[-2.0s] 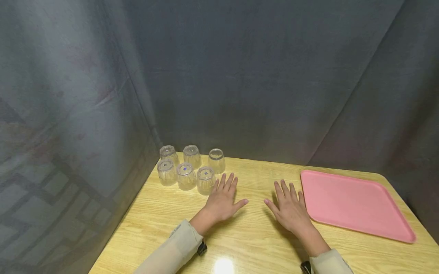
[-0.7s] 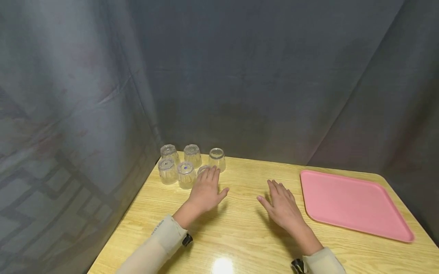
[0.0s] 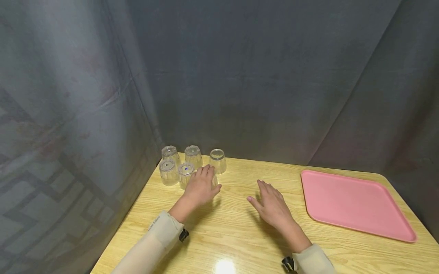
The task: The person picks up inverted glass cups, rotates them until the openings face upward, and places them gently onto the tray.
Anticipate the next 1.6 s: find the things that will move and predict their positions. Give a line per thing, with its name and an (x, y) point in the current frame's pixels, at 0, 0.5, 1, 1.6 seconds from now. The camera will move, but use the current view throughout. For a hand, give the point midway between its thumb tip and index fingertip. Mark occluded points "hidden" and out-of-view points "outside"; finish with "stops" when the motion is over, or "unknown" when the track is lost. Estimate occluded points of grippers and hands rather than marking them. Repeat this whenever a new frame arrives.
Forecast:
right hand: (257, 190) (249, 190) (242, 189) (235, 188)

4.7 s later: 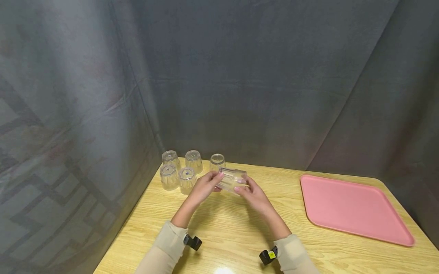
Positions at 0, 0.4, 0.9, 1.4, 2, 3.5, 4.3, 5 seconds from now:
clear faceted glass cup: (233, 180) (239, 181) (246, 182) (254, 182) (262, 183) (290, 186) (304, 187) (317, 189)
left hand: (224, 175) (231, 178) (240, 180) (247, 180) (255, 182) (282, 186) (297, 189) (310, 190)
right hand: (241, 183) (248, 183) (257, 181) (265, 181) (274, 183) (302, 187) (318, 187) (334, 190)

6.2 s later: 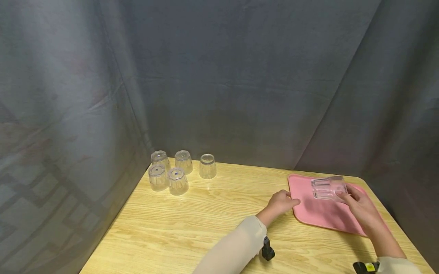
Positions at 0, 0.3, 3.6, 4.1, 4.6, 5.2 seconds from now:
clear faceted glass cup: (329, 188) (333, 189) (353, 188) stops
right hand: (348, 187) (355, 187) (367, 186) (366, 186) (369, 185) (365, 181)

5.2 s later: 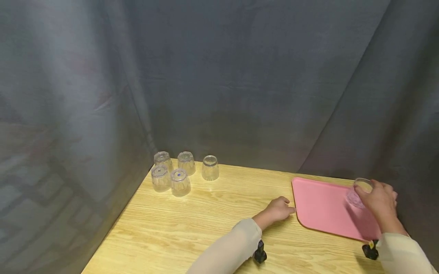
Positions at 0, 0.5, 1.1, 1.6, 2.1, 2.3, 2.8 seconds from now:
left hand: (298, 208) (284, 201) (267, 192) (255, 183) (240, 174) (235, 172) (225, 167)
right hand: (371, 186) (360, 184) (339, 185) (322, 187) (310, 188) (305, 188) (290, 189)

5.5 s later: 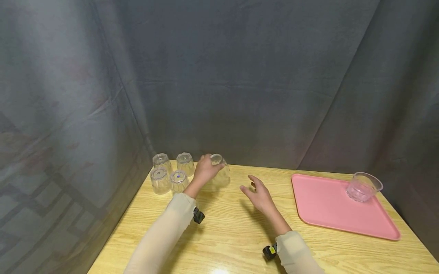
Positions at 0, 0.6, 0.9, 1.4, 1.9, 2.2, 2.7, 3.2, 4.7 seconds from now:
clear smooth glass cup: (220, 170) (224, 170) (225, 171) (224, 172) (223, 174) (223, 174) (227, 175) (230, 177) (249, 177)
left hand: (219, 160) (222, 161) (221, 163) (220, 165) (218, 167) (217, 168) (219, 171) (222, 175) (242, 176)
right hand: (248, 182) (245, 179) (243, 179) (239, 179) (237, 179) (237, 178) (238, 177) (240, 178) (259, 177)

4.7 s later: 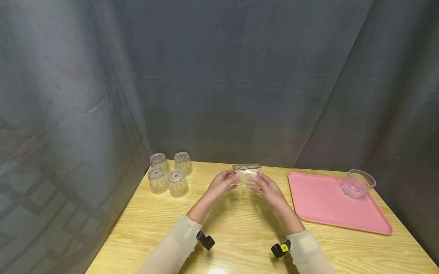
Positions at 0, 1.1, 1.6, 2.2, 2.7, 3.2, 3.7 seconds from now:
clear smooth glass cup: (247, 176) (256, 176) (261, 176) (266, 177) (271, 178) (275, 179) (281, 180)
left hand: (240, 174) (249, 174) (254, 174) (259, 175) (263, 176) (267, 177) (274, 177)
right hand: (257, 176) (267, 175) (273, 176) (278, 177) (282, 178) (286, 180) (294, 181)

